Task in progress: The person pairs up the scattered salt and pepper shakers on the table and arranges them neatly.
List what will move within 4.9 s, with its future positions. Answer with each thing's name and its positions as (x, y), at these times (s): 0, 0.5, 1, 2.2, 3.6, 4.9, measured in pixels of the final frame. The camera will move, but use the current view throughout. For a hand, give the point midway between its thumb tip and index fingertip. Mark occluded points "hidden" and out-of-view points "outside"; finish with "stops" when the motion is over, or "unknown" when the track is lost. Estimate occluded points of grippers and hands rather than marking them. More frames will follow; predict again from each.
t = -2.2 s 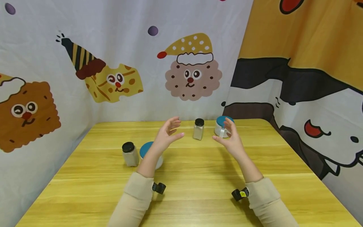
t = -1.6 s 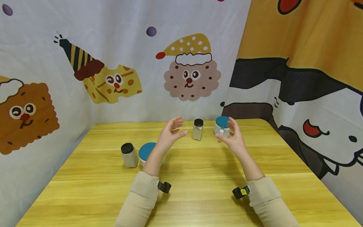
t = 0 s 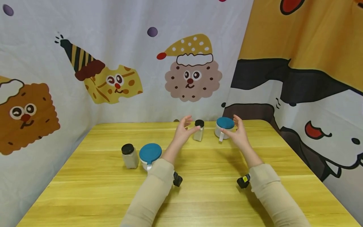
left hand: (196, 121) (197, 120) (198, 121) (200, 121) (201, 121) (203, 124)

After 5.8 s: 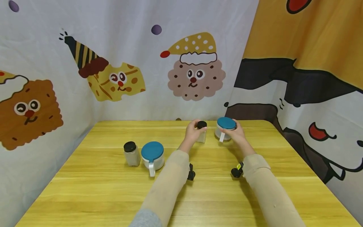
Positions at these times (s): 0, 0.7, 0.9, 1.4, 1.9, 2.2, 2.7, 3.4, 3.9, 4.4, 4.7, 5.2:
glass shaker with black cap: (201, 132) (203, 131) (203, 131) (205, 131) (204, 132) (204, 133) (204, 134) (203, 137) (202, 140) (201, 143) (200, 144) (199, 147)
white seasoning pot with blue lid: (225, 129) (226, 128) (226, 128) (227, 129) (227, 130) (227, 130) (228, 132) (227, 134) (227, 137) (226, 140) (225, 140) (223, 143)
left hand: (205, 124) (207, 123) (208, 123) (210, 123) (209, 125) (208, 126) (209, 127) (208, 130) (206, 133) (205, 136) (205, 137) (203, 140)
right hand: (229, 124) (230, 123) (230, 124) (231, 124) (231, 125) (231, 126) (232, 128) (231, 131) (231, 134) (229, 136) (228, 137) (226, 139)

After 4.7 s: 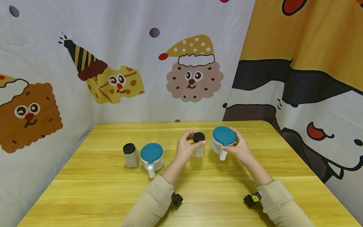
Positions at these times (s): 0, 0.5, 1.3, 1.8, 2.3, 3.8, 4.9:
glass shaker with black cap: (199, 145) (197, 147) (197, 151) (197, 152) (196, 153) (197, 155) (197, 155)
white seasoning pot with blue lid: (223, 141) (221, 143) (220, 147) (220, 149) (220, 151) (220, 154) (219, 156)
left hand: (203, 137) (202, 140) (202, 144) (202, 146) (201, 146) (201, 148) (202, 149)
right hand: (227, 138) (224, 140) (224, 144) (223, 146) (223, 147) (224, 151) (223, 152)

